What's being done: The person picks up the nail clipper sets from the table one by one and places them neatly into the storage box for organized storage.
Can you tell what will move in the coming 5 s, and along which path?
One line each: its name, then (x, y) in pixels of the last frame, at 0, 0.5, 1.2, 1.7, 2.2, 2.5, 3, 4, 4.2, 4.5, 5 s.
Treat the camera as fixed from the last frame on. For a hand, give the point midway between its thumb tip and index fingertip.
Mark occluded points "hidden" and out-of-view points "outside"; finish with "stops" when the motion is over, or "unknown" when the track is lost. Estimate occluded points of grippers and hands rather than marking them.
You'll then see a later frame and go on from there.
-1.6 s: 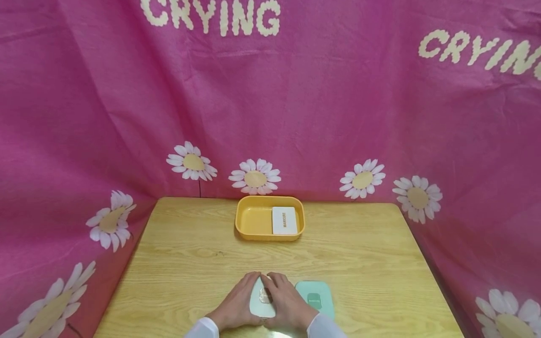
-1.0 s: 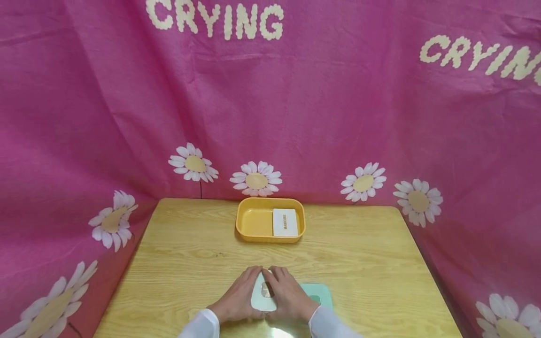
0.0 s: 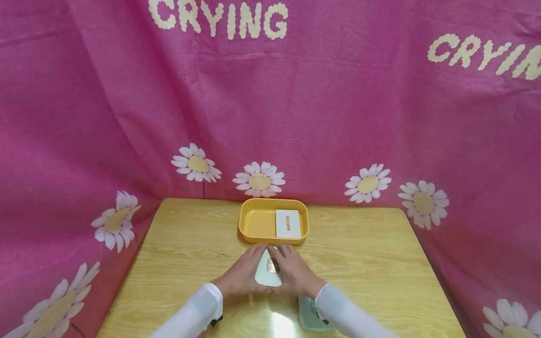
white rounded nail clipper case with brown label: (270, 268) (271, 257) (274, 249) (276, 243) (272, 232) (271, 226) (267, 221) (258, 218) (257, 220) stops
left hand: (275, 261) (272, 243) (250, 216) (248, 219) stops
right hand: (271, 263) (274, 255) (277, 247) (278, 241) (274, 231) (272, 226) (269, 221) (259, 219) stops

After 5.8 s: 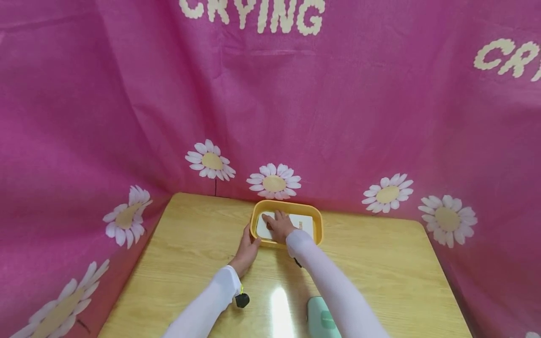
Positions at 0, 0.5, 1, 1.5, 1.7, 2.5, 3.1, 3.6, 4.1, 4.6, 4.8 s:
left hand: (260, 226) (260, 227) (255, 225) (279, 231) (296, 242) (324, 292) (326, 304) (324, 311) stops
right hand: (270, 223) (273, 221) (286, 215) (298, 231) (308, 244) (330, 286) (329, 306) (325, 312) (329, 312) stops

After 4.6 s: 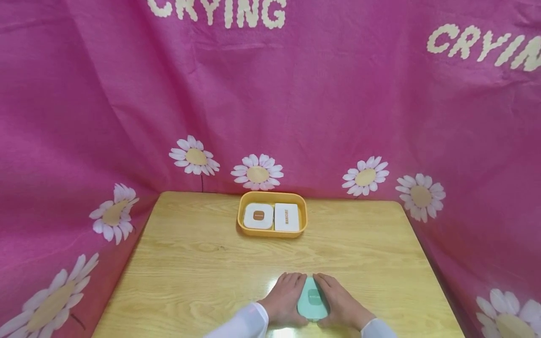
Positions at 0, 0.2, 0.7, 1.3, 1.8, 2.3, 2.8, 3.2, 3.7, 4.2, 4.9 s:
mint green nail clipper case: (313, 299) (312, 298) (313, 298) (313, 298) (309, 294) (309, 294) (305, 291) (301, 286) (299, 279) (297, 271) (296, 261)
left hand: (310, 292) (310, 292) (310, 292) (310, 292) (307, 289) (309, 289) (303, 285) (300, 281) (298, 274) (297, 266) (296, 257)
right hand: (316, 292) (316, 293) (316, 292) (315, 292) (312, 288) (311, 289) (304, 286) (302, 281) (301, 274) (300, 267) (298, 257)

